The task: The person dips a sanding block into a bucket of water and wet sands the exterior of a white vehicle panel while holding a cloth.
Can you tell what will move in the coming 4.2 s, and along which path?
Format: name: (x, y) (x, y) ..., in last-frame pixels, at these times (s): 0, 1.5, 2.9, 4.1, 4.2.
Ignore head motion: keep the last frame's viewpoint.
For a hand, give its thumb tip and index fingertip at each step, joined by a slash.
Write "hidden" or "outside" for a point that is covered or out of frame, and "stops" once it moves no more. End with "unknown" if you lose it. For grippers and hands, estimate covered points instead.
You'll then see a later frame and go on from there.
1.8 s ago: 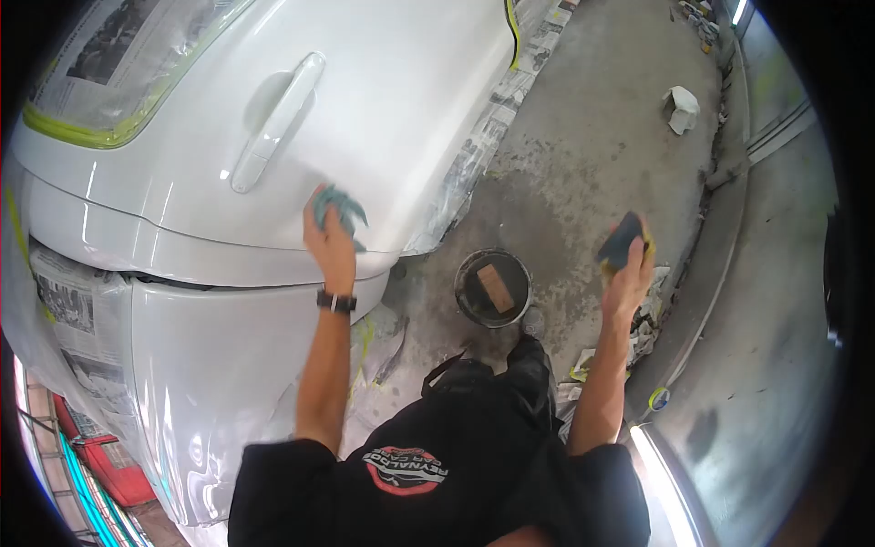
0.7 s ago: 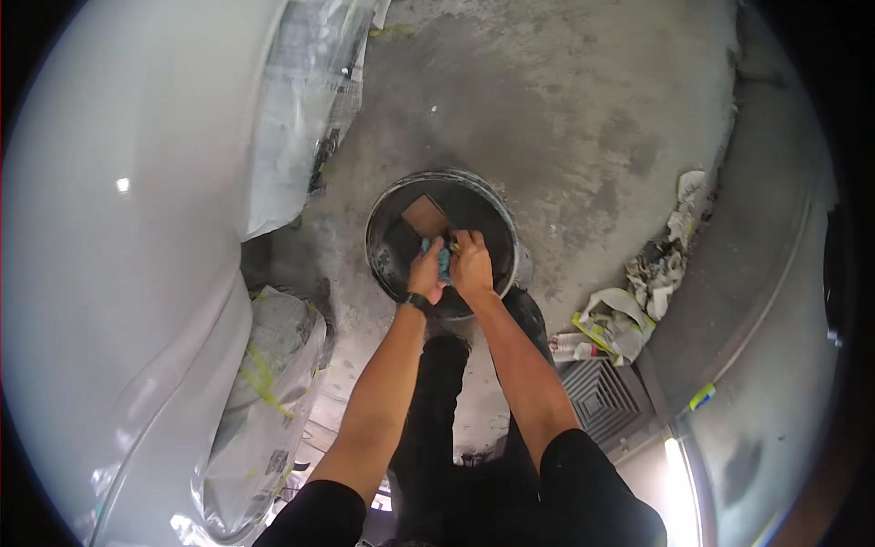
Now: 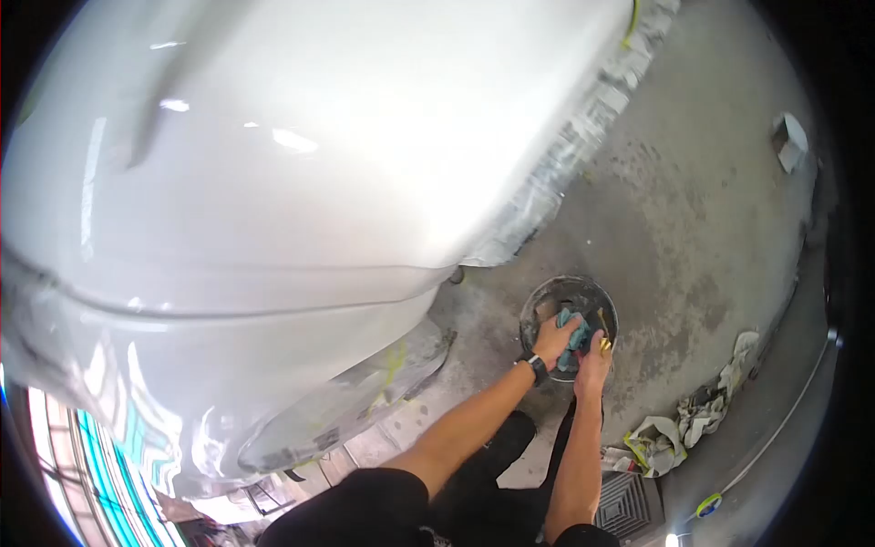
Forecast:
teal cloth: (573, 336) (27, 191) (38, 235) (67, 305) (27, 196)
gray and yellow sanding block: (597, 339) (183, 192) (112, 255) (155, 322) (195, 159)
left hand: (575, 318)/(576, 318) (40, 206)/(39, 165) (70, 241)/(40, 202) (70, 298)/(68, 280) (30, 209)/(27, 188)
right hand: (595, 329)/(586, 326) (152, 218)/(164, 153) (137, 216)/(120, 197) (142, 334)/(147, 254) (174, 203)/(203, 114)

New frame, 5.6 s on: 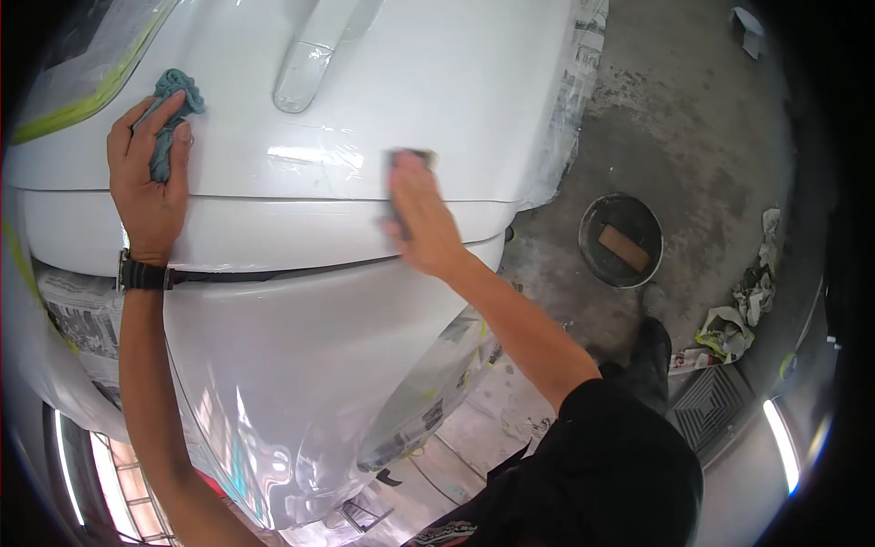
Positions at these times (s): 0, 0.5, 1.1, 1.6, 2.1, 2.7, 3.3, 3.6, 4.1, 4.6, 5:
gray and yellow sanding block: (409, 189) (427, 197) (297, 204) (368, 201) (313, 170) (366, 164) (366, 163) (242, 185) (380, 187) (438, 184) (448, 158)
right hand: (385, 223)/(394, 168) (391, 230)/(404, 179) (285, 272)/(273, 198) (347, 251)/(346, 189) (273, 220)/(283, 149) (331, 210)/(342, 142) (343, 202)/(339, 143) (257, 240)/(223, 188) (359, 231)/(334, 182) (403, 204)/(426, 152) (420, 163)/(452, 120)

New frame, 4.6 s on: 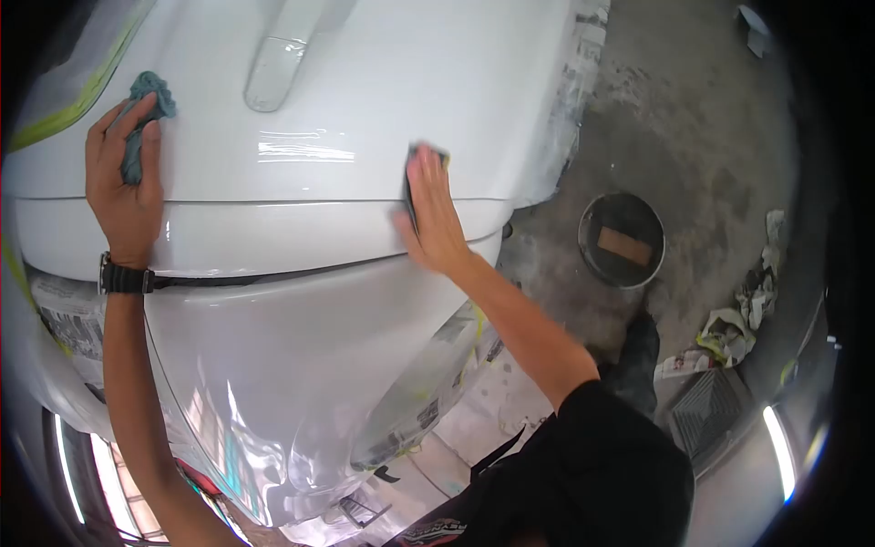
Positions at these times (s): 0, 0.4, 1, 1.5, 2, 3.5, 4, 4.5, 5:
gray and yellow sanding block: (425, 183) (435, 155) (491, 59) (457, 176) (385, 205) (440, 191) (443, 181) (479, 53) (490, 5)
right hand: (389, 204)/(411, 149) (405, 161)/(439, 115) (469, 61)/(488, 43) (435, 184)/(459, 153) (349, 234)/(379, 178) (412, 211)/(432, 167) (419, 192)/(435, 148) (456, 75)/(466, 41) (478, 24)/outside

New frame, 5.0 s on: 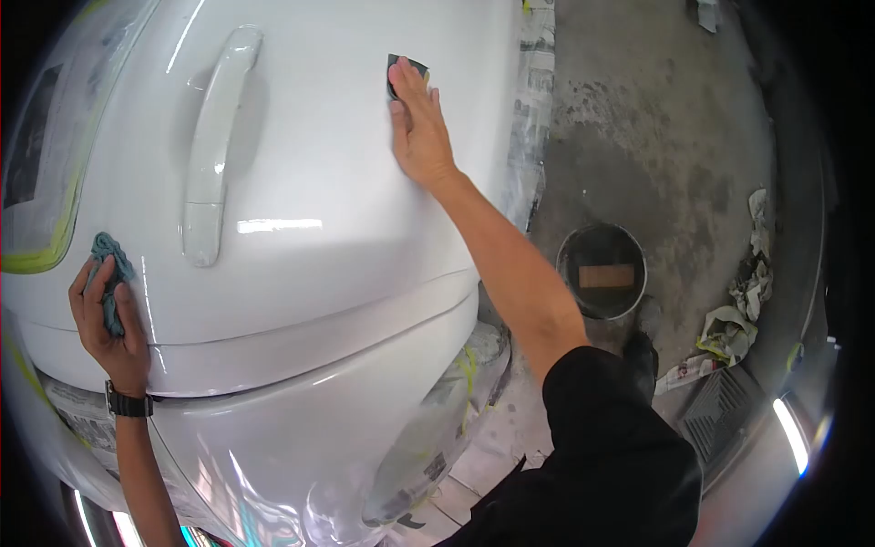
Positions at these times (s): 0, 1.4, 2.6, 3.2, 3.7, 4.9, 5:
gray and yellow sanding block: (406, 82) (382, 105) (311, 91) (295, 57) (321, 136) (383, 250) (396, 191)
right hand: (397, 107)/(394, 71) (365, 138)/(364, 98) (297, 125)/(288, 79) (267, 98)/(272, 52) (320, 176)/(300, 131) (361, 269)/(366, 218) (377, 232)/(386, 181)

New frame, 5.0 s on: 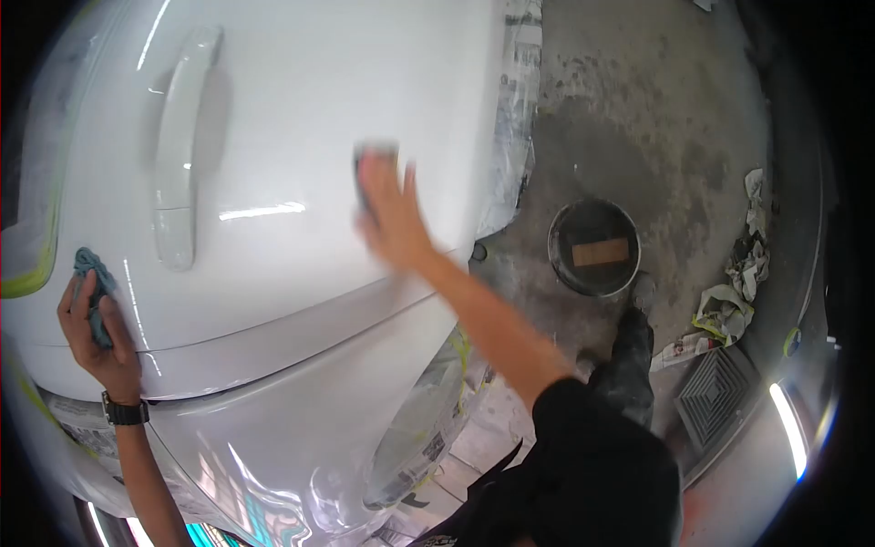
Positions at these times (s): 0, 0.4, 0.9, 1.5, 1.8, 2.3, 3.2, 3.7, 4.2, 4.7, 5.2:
teal cloth: (93, 286) (94, 288) (95, 287) (100, 286) (290, 293) (581, 261) (558, 256) (105, 276) stops
gray and yellow sanding block: (375, 175) (382, 285) (376, 254) (474, 291) (576, 280) (603, 239) (579, 254) (303, 235) (332, 63) (335, 90) (338, 51)
left hand: (96, 297)/(87, 270) (98, 297)/(89, 273) (97, 297)/(88, 272) (115, 299)/(98, 271) (320, 322)/(317, 289) (580, 255)/(576, 249) (566, 254)/(564, 247) (100, 292)/(88, 251) (93, 285)/(83, 251) stops
right hand: (357, 218)/(364, 166) (383, 315)/(371, 280) (346, 292)/(361, 242) (488, 285)/(490, 260) (584, 278)/(584, 269) (605, 253)/(610, 245) (580, 247)/(571, 245) (318, 259)/(289, 214) (320, 83)/(327, 24) (300, 83)/(339, 33) (313, 80)/(346, 28)

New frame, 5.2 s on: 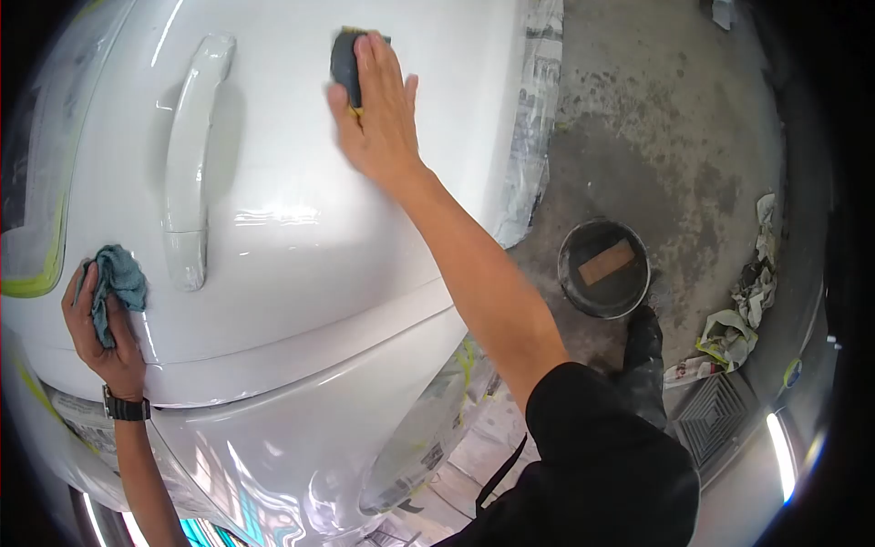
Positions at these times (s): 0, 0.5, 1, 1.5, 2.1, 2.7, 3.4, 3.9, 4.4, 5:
gray and yellow sanding block: (357, 67) (384, 43) (377, 122) (378, 193) (408, 27) (334, 105) (311, 14) (391, 62) (353, 30) outside
right hand: (330, 96)/(366, 42) (354, 64)/(390, 33) (346, 150)/(385, 105) (366, 220)/(374, 174) (398, 43)/(413, 10) (328, 134)/(328, 80) (306, 48)/outside (381, 86)/(385, 44) (341, 61)/(348, 14) outside

